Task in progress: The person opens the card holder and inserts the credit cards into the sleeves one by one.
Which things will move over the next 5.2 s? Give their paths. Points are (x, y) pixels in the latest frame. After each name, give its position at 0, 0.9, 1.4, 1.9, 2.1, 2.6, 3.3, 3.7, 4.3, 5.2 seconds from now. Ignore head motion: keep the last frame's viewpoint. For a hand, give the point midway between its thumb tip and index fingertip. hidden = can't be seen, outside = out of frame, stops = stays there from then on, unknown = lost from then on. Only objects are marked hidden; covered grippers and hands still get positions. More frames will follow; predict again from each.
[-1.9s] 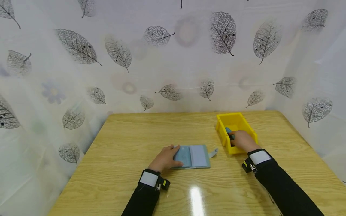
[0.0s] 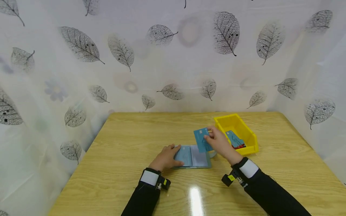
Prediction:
blue credit card: (203, 140) (195, 156) (197, 157) (197, 157) (197, 157) (197, 156) (189, 155) (187, 156) (185, 156) hidden
right hand: (206, 133) (193, 147) (195, 148) (196, 148) (197, 148) (197, 146) (188, 148) (192, 147) (186, 151) (206, 154)

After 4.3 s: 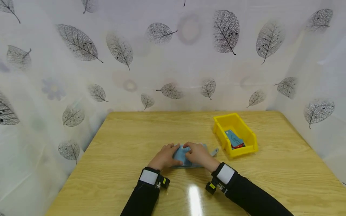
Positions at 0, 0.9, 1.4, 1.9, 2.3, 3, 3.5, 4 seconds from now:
light blue card holder: (190, 157) (192, 155) (192, 156) (195, 155) (200, 154) (201, 155) (200, 155) hidden
left hand: (181, 154) (182, 154) (181, 145) (182, 139) (199, 150) (201, 155) (201, 156) unknown
right hand: (185, 151) (205, 154) (202, 155) (202, 154) (206, 154) (208, 149) (201, 155) unknown

